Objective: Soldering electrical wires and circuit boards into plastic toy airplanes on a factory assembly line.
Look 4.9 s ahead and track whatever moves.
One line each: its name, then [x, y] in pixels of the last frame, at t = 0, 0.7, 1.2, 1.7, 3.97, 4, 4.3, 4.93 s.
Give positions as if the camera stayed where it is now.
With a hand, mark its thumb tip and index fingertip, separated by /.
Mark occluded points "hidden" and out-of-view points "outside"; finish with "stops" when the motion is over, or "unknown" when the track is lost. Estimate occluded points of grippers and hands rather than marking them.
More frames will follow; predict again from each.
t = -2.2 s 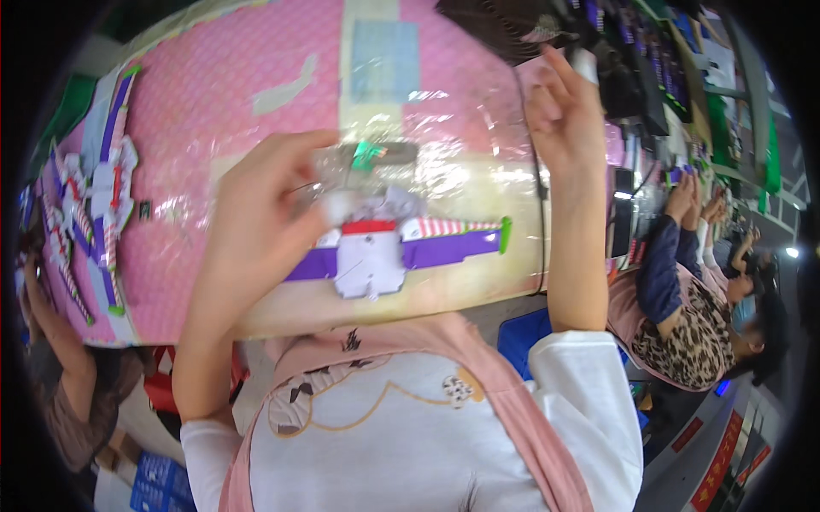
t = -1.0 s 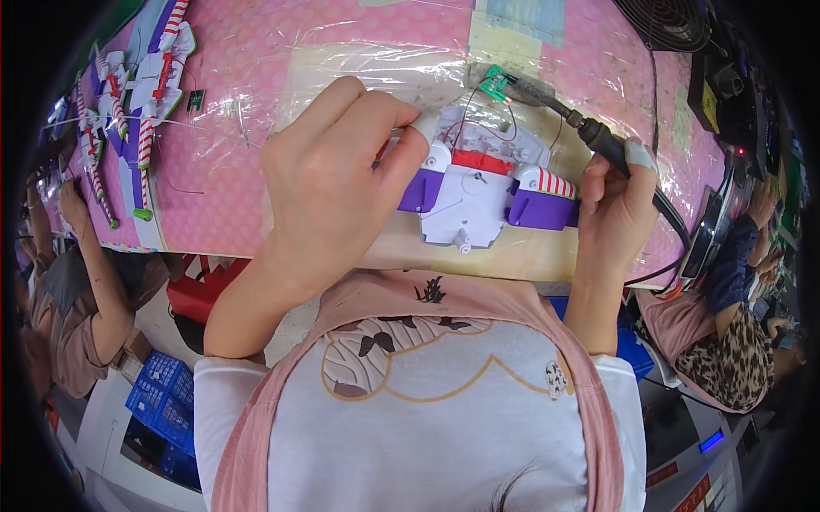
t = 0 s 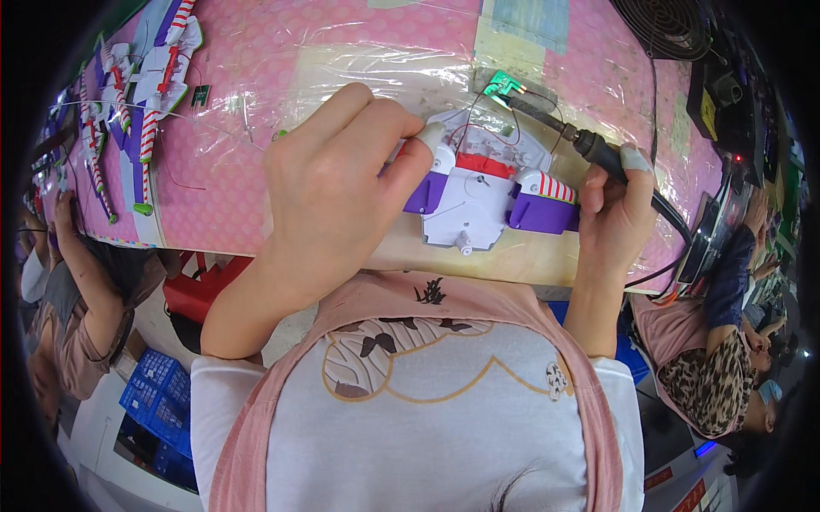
purple and white toy airplane: [159, 74] [159, 74] [159, 74] [159, 74] [479, 214] stops
black soldering iron: [589, 143] [744, 153] [736, 135] [736, 135] hidden hidden hidden hidden
thin silver solder wire: [448, 120] hidden hidden [177, 241] [561, 102] [562, 105] [476, 99] [240, 145]
small green circuit board: [200, 95] [200, 95] [200, 95] [200, 95] [515, 115] [523, 116] [500, 117] [478, 111]
left hand: [410, 136]/[409, 133] [467, 95]/[457, 66] [437, 83]/[439, 67] [283, 184]/[314, 149] [457, 109]/[451, 88] [473, 117]/[470, 95] [493, 150]/[498, 124] [431, 131]/[434, 106]
right hand: [633, 150]/[612, 157] [744, 125]/[729, 119] [549, 241]/[556, 223] outside [478, 223]/[480, 213] [480, 222]/[482, 212] [519, 147]/[511, 132] [492, 154]/[493, 142]

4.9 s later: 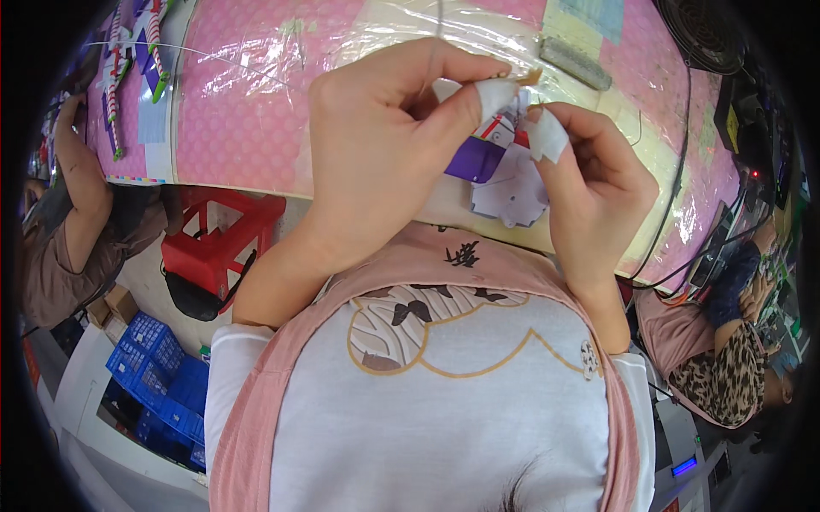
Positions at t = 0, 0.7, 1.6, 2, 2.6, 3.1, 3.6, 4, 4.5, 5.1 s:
thin silver solder wire: [263, 73] [262, 97] [495, 40] [608, 177] [482, 88] [403, 81] [323, 84] [325, 74] [521, 55] [540, 63]
small green circuit board: [525, 79] [527, 89] [528, 104] [545, 108] [559, 93] [552, 75] [571, 85] [578, 87] [581, 88] [590, 97]
left hand: [480, 86]/[484, 62] [487, 111]/[489, 83] [474, 131]/[490, 106] [495, 136]/[519, 116] [514, 100]/[514, 80] [533, 94]/[524, 77] [531, 98]/[530, 77] [528, 93]/[537, 73] [536, 91]/[545, 75] [546, 96]/[552, 82]
right hand: [539, 122]/[539, 111] [522, 121]/[522, 109] [532, 118]/[529, 111] [547, 125]/[533, 117] [630, 128]/[615, 138] [602, 126]/[595, 112] [583, 106]/[573, 107] [591, 104]/[574, 107] [594, 107]/[576, 110] [604, 108]/[583, 113]

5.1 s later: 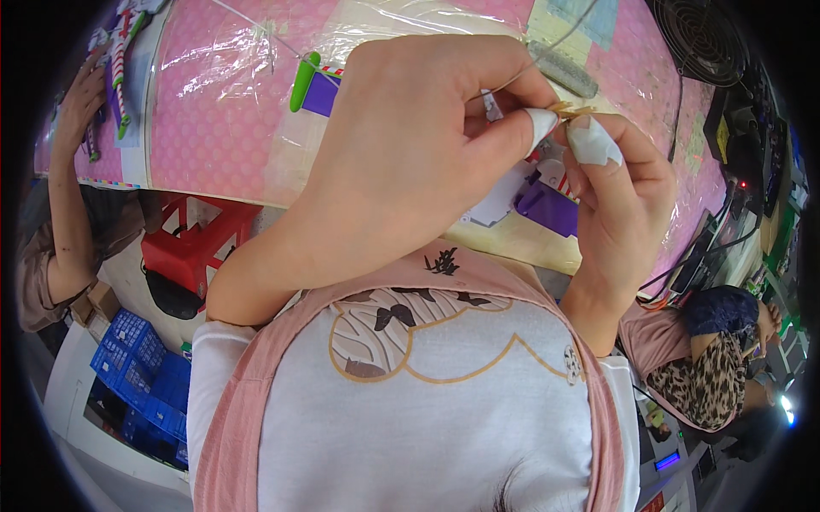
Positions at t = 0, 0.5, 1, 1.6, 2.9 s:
black soldering iron: hidden hidden hidden [748, 190] [618, 143]
thin silver solder wire: [519, 73] [590, 102] [631, 126] hidden [503, 79]
small green circuit board: [571, 111] [571, 119] [564, 89] [557, 62] [557, 62]
left hand: [523, 108]/[531, 93] [530, 133]/[542, 119] [519, 95]/[529, 73] [457, 61]/[478, 45] [465, 89]/[466, 74]
right hand: [587, 122]/[563, 126] [579, 127]/[562, 118] [544, 50]/[570, 63] [756, 207]/[748, 181] [657, 156]/[638, 159]

